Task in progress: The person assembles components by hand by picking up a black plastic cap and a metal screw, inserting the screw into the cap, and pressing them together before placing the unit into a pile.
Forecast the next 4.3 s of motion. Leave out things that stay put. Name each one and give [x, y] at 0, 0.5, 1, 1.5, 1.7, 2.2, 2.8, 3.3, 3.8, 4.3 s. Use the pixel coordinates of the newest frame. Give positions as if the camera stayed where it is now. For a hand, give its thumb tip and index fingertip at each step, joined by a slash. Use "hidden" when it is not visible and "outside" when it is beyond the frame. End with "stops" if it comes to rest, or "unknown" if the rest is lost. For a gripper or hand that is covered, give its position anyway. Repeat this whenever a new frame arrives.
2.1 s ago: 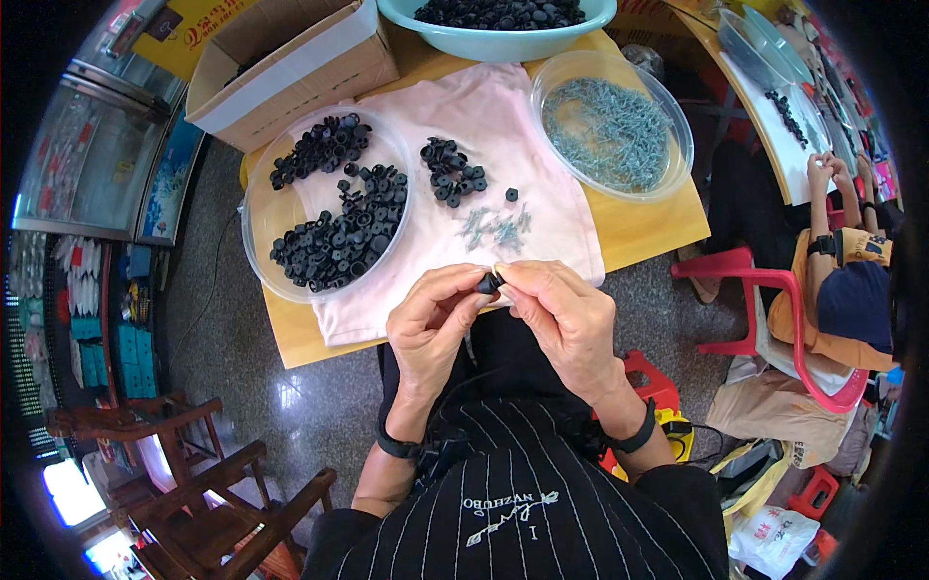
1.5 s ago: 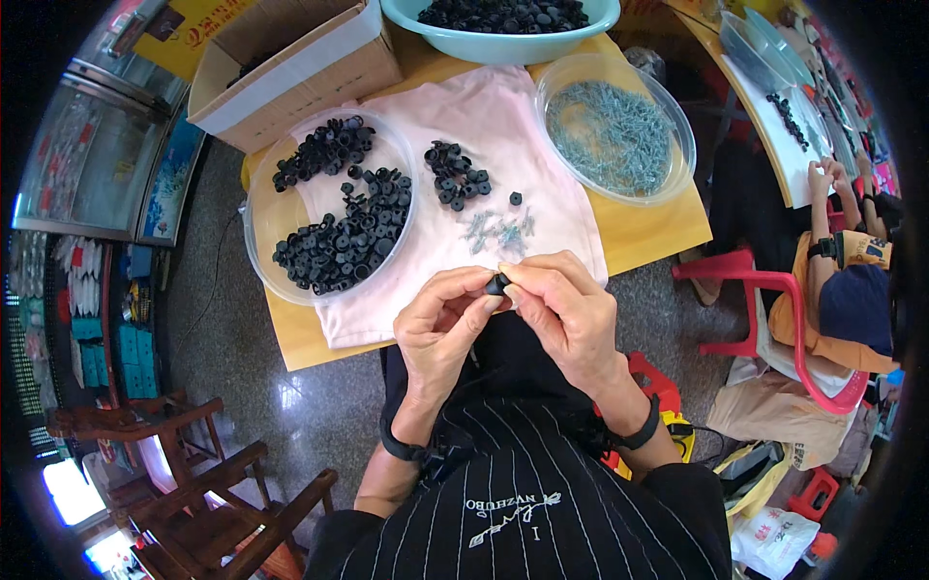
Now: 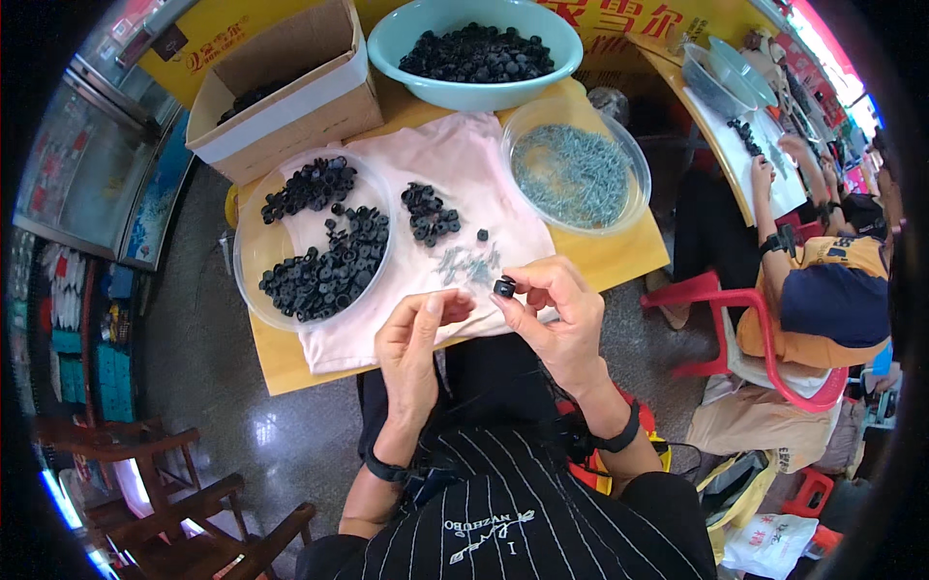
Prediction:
black plastic cap assembly: [504, 287] [543, 179] hidden hidden hidden hidden hidden hidden hidden hidden
small black plastic insert: [482, 235] [482, 235] [482, 235] [482, 235] [482, 235] [482, 235] [496, 251] [488, 299] [479, 298] [472, 307]
left hand: [435, 301]/[455, 297] [428, 303]/[437, 299] [434, 304]/[434, 296] [446, 291]/[441, 279] [448, 290]/[445, 280] [432, 283]/[431, 276] [433, 299]/[433, 290] [459, 314]/[458, 302] [456, 318]/[453, 305] [450, 320]/[443, 308]
right hand: [502, 300]/[510, 275] [544, 191]/[554, 170] [491, 152]/[500, 148] [485, 254]/[488, 247] [496, 264]/[500, 260] [527, 255]/[527, 240] [501, 262]/[497, 247] [502, 304]/[489, 288] [493, 306]/[486, 294] [490, 314]/[483, 298]

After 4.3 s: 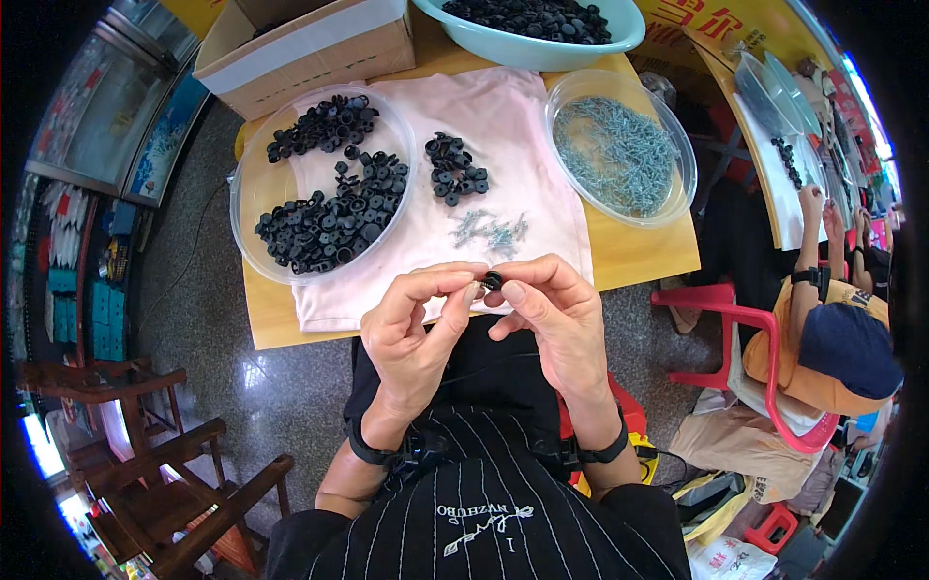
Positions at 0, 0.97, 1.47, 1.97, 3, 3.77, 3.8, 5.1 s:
small black plastic insert: [492, 281] [504, 281] [543, 249] [541, 249] [469, 304] [458, 301] [459, 300] [472, 285]
small metal screw: [482, 287] [497, 283] [541, 251] [539, 250] [461, 302] [453, 298] [453, 297] hidden
black plastic cap: hidden hidden hidden [477, 199] [441, 283] [437, 299] [440, 299] [463, 289]
left hand: [464, 292]/[459, 277] [480, 291]/[480, 269] [464, 201]/[465, 179] [474, 213]/[475, 191] [437, 298]/[427, 267] [421, 314]/[422, 281] [423, 316]/[424, 282] [454, 305]/[451, 275]
right hand: [512, 292]/[505, 272] [518, 287]/[507, 266] [553, 260]/[548, 241] [548, 260]/[542, 242] [479, 317]/[468, 287] [468, 317]/[467, 282] [468, 317]/[468, 282] [483, 300]/[478, 273]

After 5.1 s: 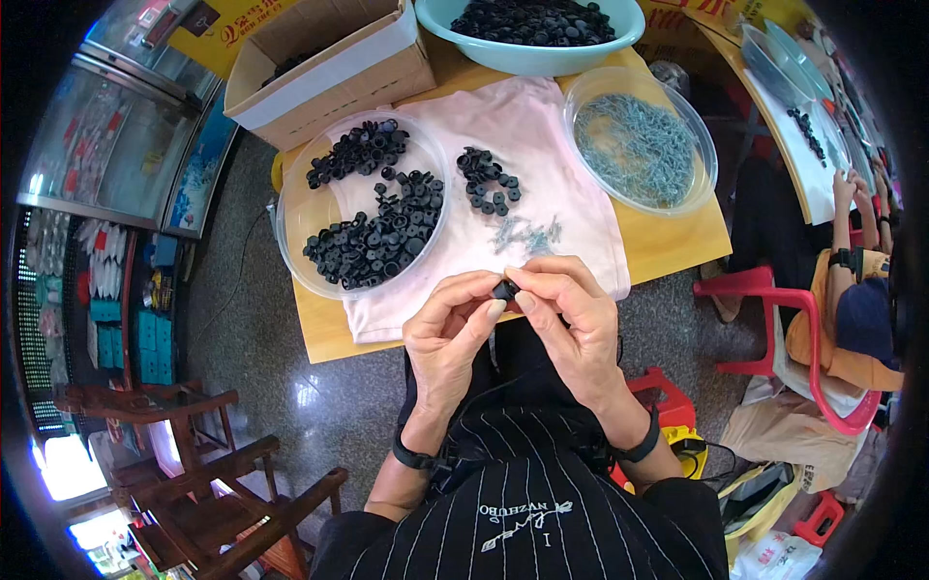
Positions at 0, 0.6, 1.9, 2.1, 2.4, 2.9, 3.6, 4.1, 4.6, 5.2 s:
small black plastic insert: [514, 194] [514, 194] [514, 194] [518, 196] [525, 198] [541, 230] [563, 276] [564, 274] [559, 277] [547, 290]
small metal screw: hidden hidden hidden hidden hidden hidden [491, 257] [531, 284] [547, 284] [545, 284]
left hand: [496, 308]/[490, 280] [501, 303]/[494, 278] [497, 271]/[496, 256] [496, 272]/[497, 256] [496, 265]/[496, 244] [503, 256]/[505, 246] [484, 262]/[490, 253] [521, 287]/[522, 278] [535, 297]/[534, 282] [525, 307]/[533, 291]
right hand: [522, 300]/[514, 275] [510, 299]/[514, 267] [538, 101]/[538, 86] [519, 202]/[519, 194] [530, 208]/[526, 193] [581, 269]/[575, 252] [582, 286]/[571, 265] [572, 285]/[569, 266] [577, 279]/[558, 270] [563, 293]/[547, 284]

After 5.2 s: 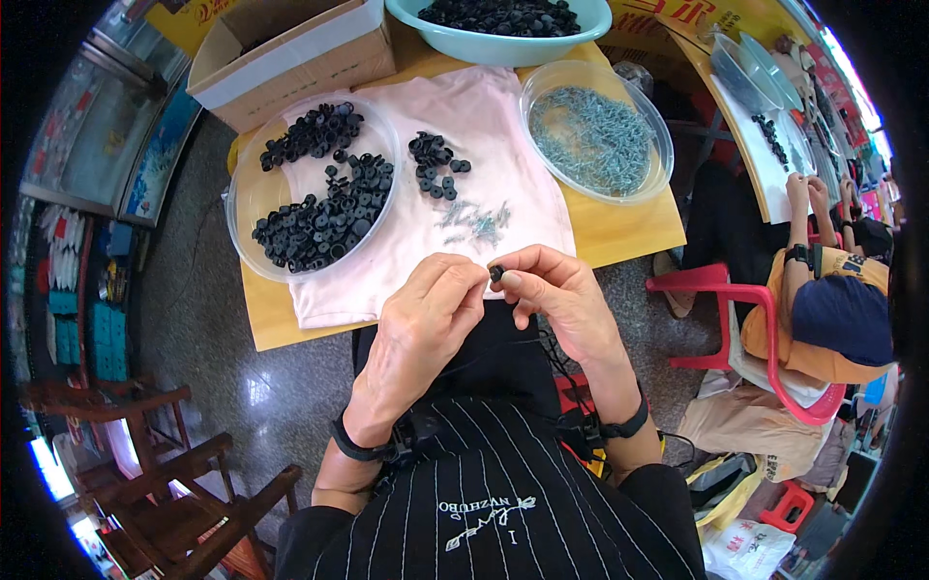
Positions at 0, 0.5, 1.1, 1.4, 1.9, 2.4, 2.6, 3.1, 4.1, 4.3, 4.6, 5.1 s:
small black plastic insert: [496, 273] [498, 266] [516, 232] [514, 232] [514, 221] [504, 205] [495, 207] [498, 207] [519, 233] stops
black plastic cap: hidden hidden hidden hidden [482, 201] [470, 192] [469, 192] [466, 198] [460, 214] [462, 214] [463, 218] [449, 210]
small black plastic insert: hidden hidden hidden hidden hidden hidden hidden hidden hidden hidden [467, 212] [484, 181]
left hand: [473, 289]/[482, 273] [477, 274]/[480, 261] [437, 171]/[439, 151] [436, 174]/[438, 156] [470, 210]/[469, 196] [474, 206]/[472, 180] [474, 203]/[468, 175] [467, 210]/[461, 184] [455, 230]/[450, 209] [454, 231]/[452, 210] [455, 232]/[455, 212] [447, 225]/[443, 200]
right hand: [512, 276]/[497, 268] [510, 273]/[499, 256] [521, 243]/[524, 229] [520, 244]/[523, 229] [521, 229]/[515, 214] [512, 216]/[502, 200] [508, 214]/[498, 198] [506, 218]/[495, 201] [531, 240]/[527, 222] [493, 226]/[494, 208] [477, 217]/[473, 212] [511, 189]/[506, 174]

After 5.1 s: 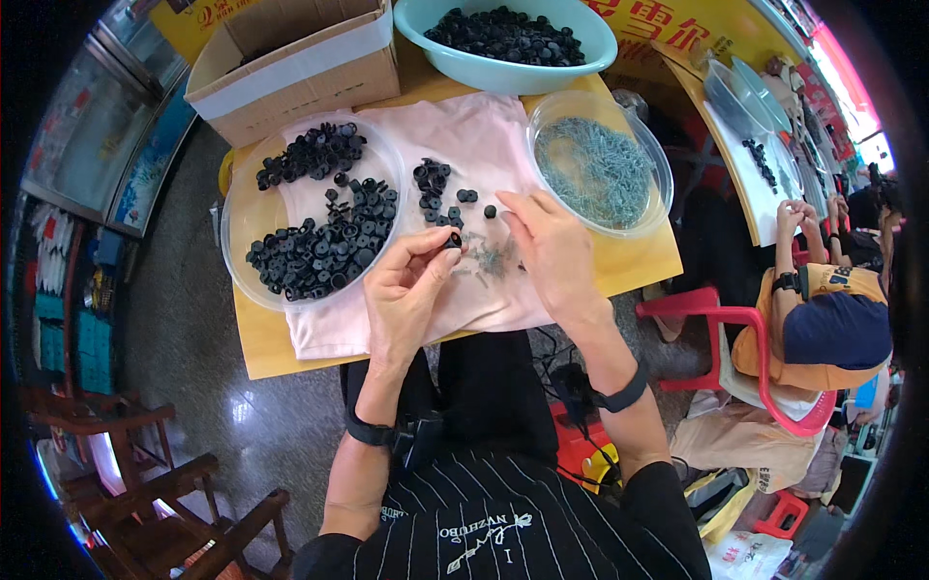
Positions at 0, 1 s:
black plastic cap: [453, 241] [450, 271]
left hand: [451, 257]/[447, 231] [446, 285]/[438, 260]
right hand: [515, 220]/[510, 204] [531, 285]/[529, 271]

